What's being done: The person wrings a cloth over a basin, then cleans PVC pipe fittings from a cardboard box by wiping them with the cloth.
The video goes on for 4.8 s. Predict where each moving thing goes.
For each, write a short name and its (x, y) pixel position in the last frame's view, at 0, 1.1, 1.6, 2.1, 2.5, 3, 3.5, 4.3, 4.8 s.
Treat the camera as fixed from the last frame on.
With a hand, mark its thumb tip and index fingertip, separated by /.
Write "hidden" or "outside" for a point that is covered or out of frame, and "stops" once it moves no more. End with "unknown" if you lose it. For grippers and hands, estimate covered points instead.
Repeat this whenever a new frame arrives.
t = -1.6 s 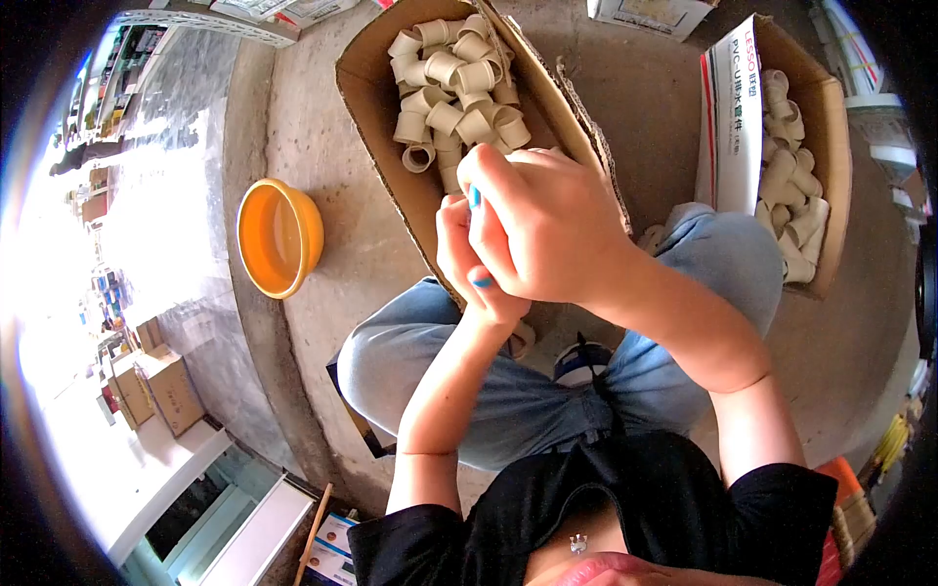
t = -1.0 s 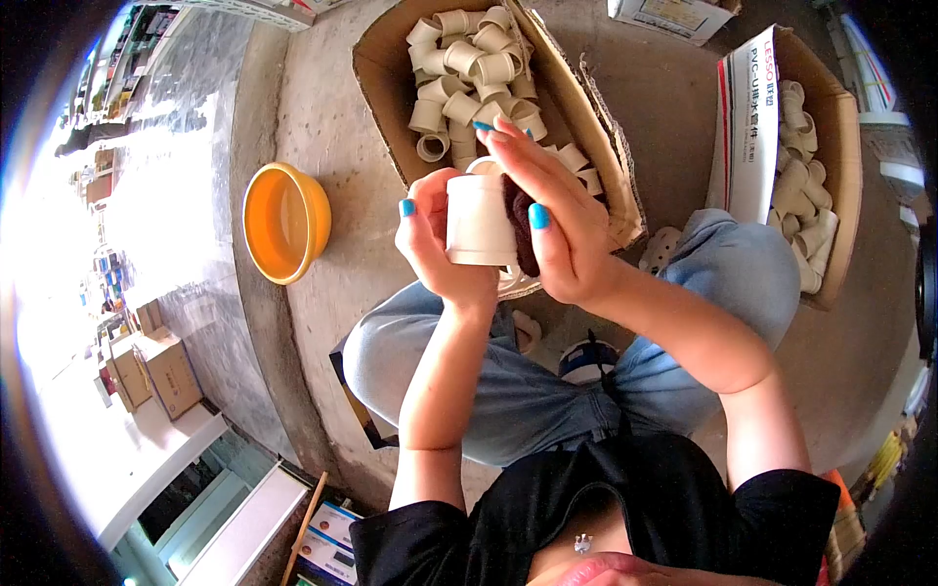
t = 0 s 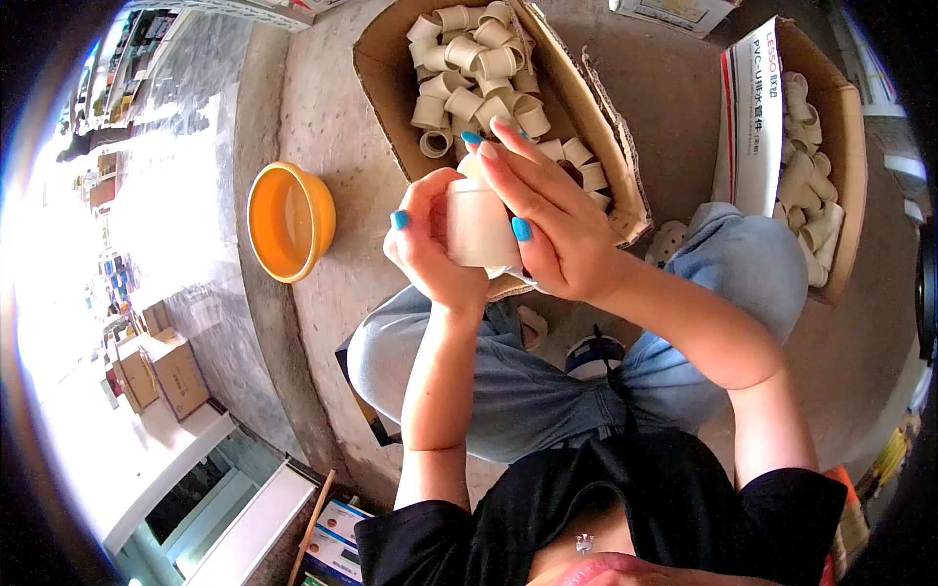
tied bunch of white PVC pipe fittings: (481, 226) hidden (490, 212) (542, 229) (514, 221) (481, 211) (491, 222) (469, 215) (499, 203)
dark maroon cloth: hidden (572, 170) (528, 204) (585, 168) (595, 153) (564, 194) (493, 232) (500, 228) (530, 175)
left hand: (393, 208)/(459, 179) (483, 229)/(501, 185) (389, 225)/(446, 182) (499, 210)/(511, 163) (491, 202)/(512, 168) (375, 208)/(449, 173) (423, 194)/(488, 165) (394, 204)/(439, 174) (466, 196)/(477, 162)
right hand: (521, 218)/(483, 154) (517, 232)/(465, 169) (543, 188)/(508, 157) (536, 156)/(540, 142) (500, 215)/(492, 162) (536, 215)/(490, 160) (511, 222)/(463, 168) (511, 223)/(480, 149) (530, 143)/(523, 117)

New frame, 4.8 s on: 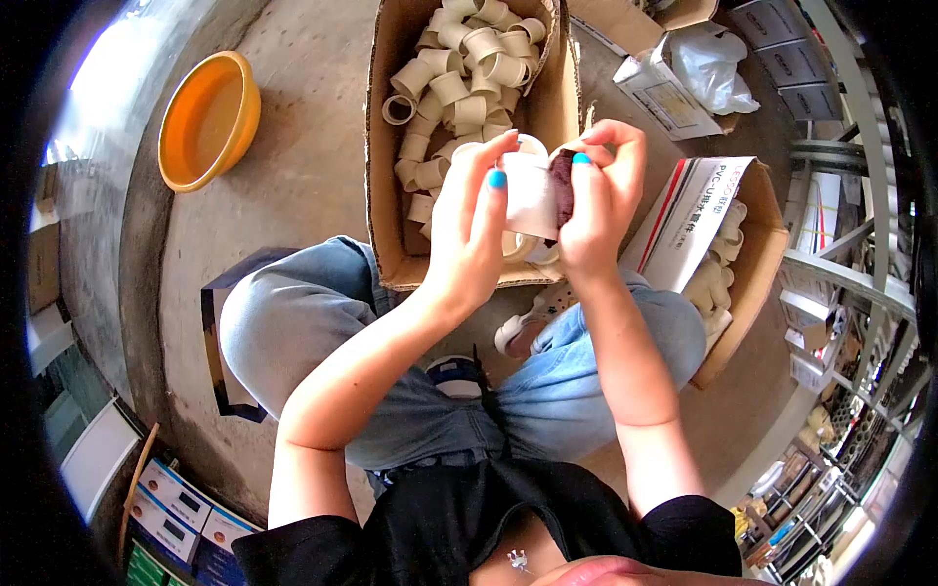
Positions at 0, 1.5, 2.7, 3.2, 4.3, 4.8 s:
tied bunch of white PVC pipe fittings: (522, 198) (489, 194) (520, 197) (546, 206) (537, 222) (547, 228)
dark maroon cloth: (563, 188) (531, 216) (573, 234) (601, 221) (605, 227) (613, 197)
left hand: (501, 175)/(515, 149) (448, 123)/(522, 130) (493, 137)/(553, 141) (502, 136)/(564, 137) (480, 138)/(543, 137) (505, 148)/(537, 173)
right hand: (580, 161)/(589, 138) (524, 227)/(531, 155) (580, 237)/(571, 155) (618, 218)/(626, 165) (621, 223)/(607, 156) (657, 160)/(605, 156)

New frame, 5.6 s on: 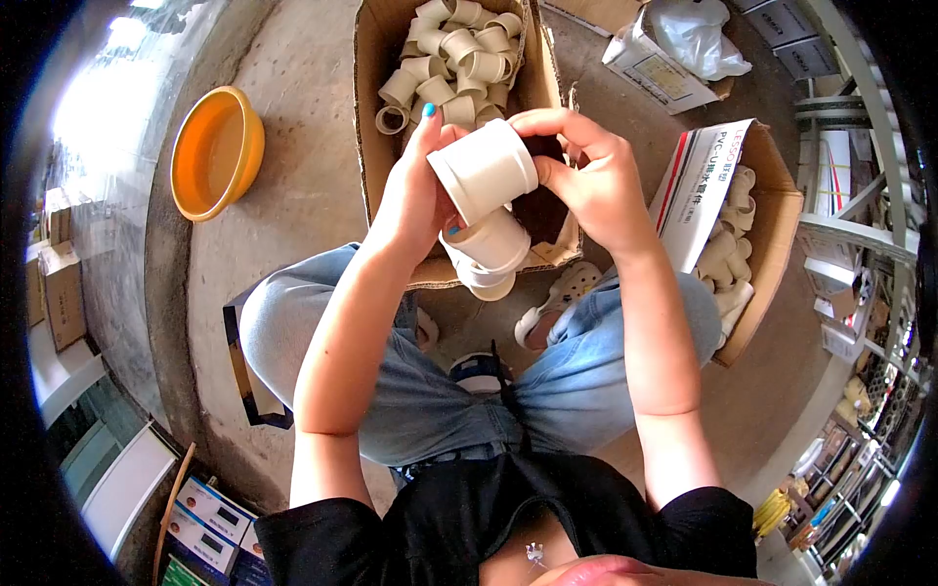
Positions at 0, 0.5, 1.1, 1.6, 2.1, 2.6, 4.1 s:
tied bunch of white PVC pipe fittings: (485, 201) (461, 175) (463, 184) (456, 183) (490, 184) (475, 165) (496, 161)
dark maroon cloth: (542, 193) (526, 172) (522, 152) (523, 165) (563, 190) (556, 183) (545, 200)
left hand: (428, 108)/(483, 134) (423, 118)/(458, 129) (411, 114)/(453, 128) (419, 117)/(444, 127) (505, 208)/(466, 117) (492, 180)/(462, 95) (484, 201)/(480, 116)
right hand: (522, 167)/(516, 132) (521, 162)/(532, 115) (551, 175)/(534, 149) (506, 191)/(484, 146) (524, 223)/(513, 170) (518, 203)/(527, 146) (520, 212)/(519, 176)

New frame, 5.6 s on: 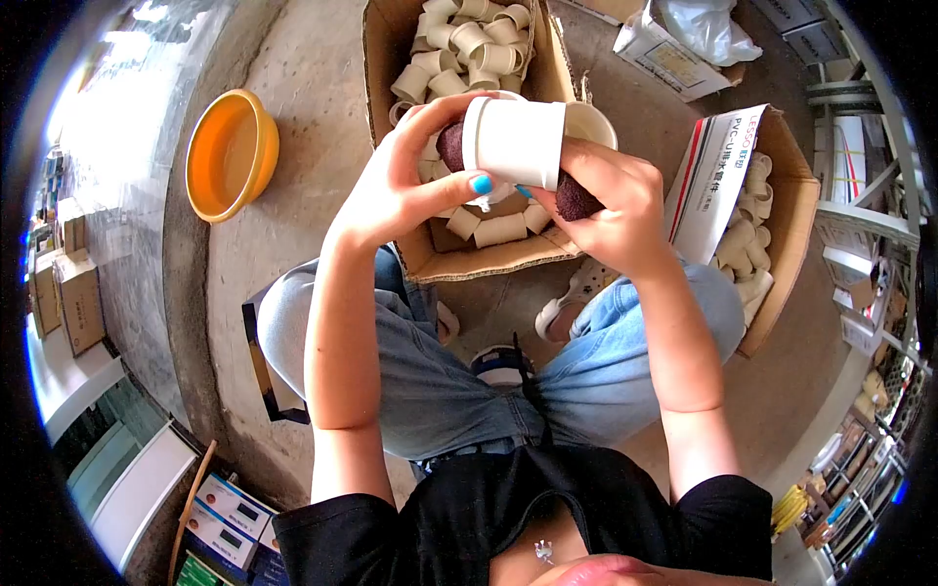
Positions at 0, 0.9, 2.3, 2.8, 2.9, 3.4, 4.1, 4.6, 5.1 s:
dark maroon cloth: (575, 196) (581, 183) (589, 210) (563, 203) (568, 196) (588, 200) (588, 221) (593, 181) (590, 185)
left hand: (491, 189)/(480, 100) (499, 197)/(485, 87) (492, 173)/(509, 105) (505, 200)/(491, 98) (498, 196)/(488, 103) (508, 182)/(506, 89) (498, 176)/(527, 119) (518, 189)/(508, 101) (513, 200)/(497, 104)

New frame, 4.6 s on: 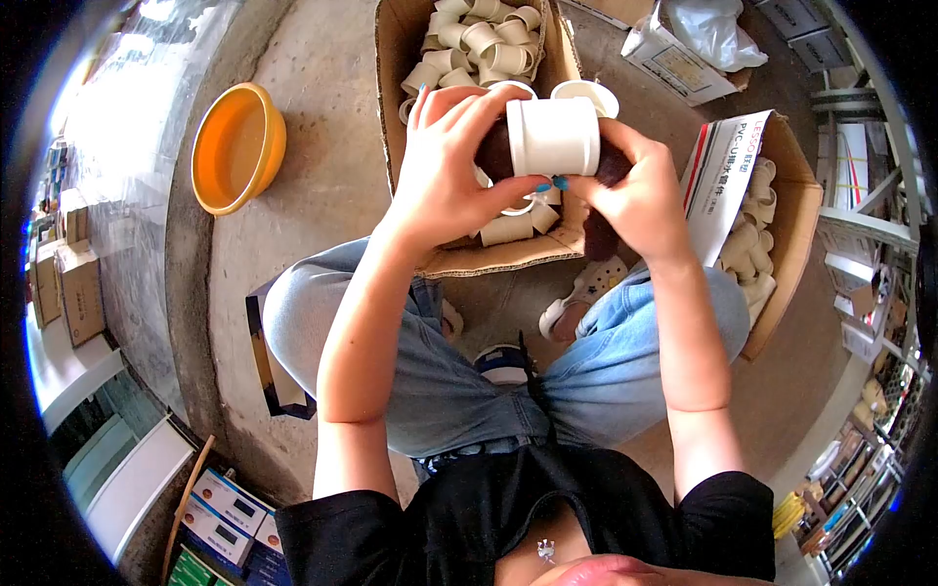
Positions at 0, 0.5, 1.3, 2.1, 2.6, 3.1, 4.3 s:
tied bunch of white PVC pipe fittings: (545, 141) (543, 143) (552, 145) (531, 168) (535, 171) (555, 141) (555, 148)
dark maroon cloth: (607, 176) (605, 179) (608, 212) (605, 222) (607, 223) (614, 223) (614, 218)
left hand: (534, 182)/(527, 95) (530, 190)/(516, 98) (535, 188)/(516, 97) (449, 95)/(463, 122) (526, 134)/(509, 124) (518, 174)/(543, 109) (532, 184)/(528, 104)
right hand: (566, 179)/(566, 134) (556, 179)/(562, 138) (576, 171)/(565, 142) (589, 139)/(565, 162) (591, 140)/(564, 159) (594, 134)/(575, 146) (580, 155)/(567, 143)

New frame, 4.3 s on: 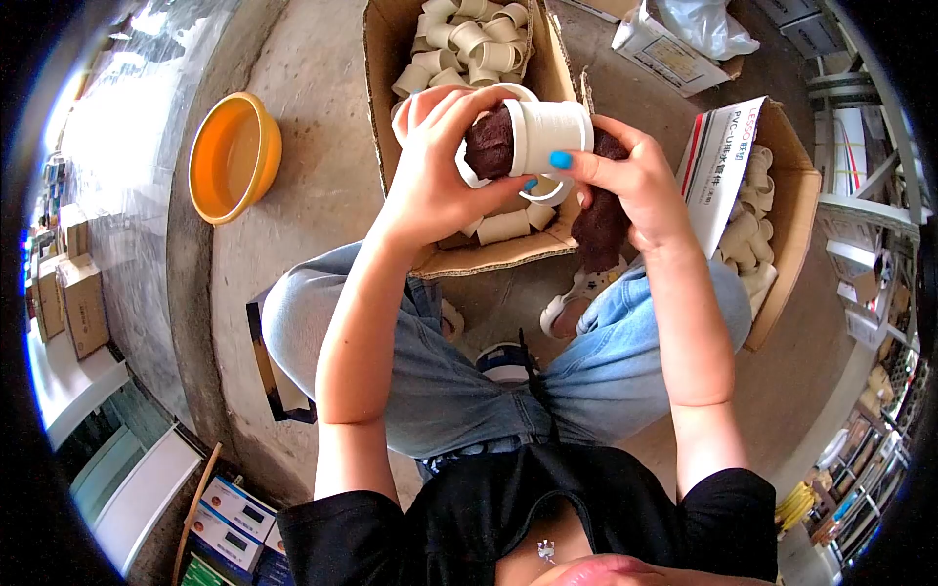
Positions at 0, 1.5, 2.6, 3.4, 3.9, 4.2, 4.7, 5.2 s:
tied bunch of white PVC pipe fittings: (539, 142) (485, 154) (479, 166) (448, 188) (454, 186) (483, 160) (520, 117) (506, 164)
dark maroon cloth: (602, 209) (564, 243) (560, 229) (563, 217) (580, 222) (615, 208) (621, 192) (591, 191)
left hand: (518, 180)/(510, 99) (415, 114)/(455, 79) (453, 210)/(442, 142) (313, 138)/(437, 148) (330, 117)/(440, 145) (323, 127)/(349, 127) (519, 214)/(495, 138) (451, 175)/(501, 159)
right hand: (563, 148)/(552, 137) (547, 178)/(538, 114) (553, 152)/(515, 109) (548, 127)/(515, 128) (572, 122)/(528, 136) (584, 96)/(542, 116) (608, 72)/(534, 75) (585, 82)/(536, 102)

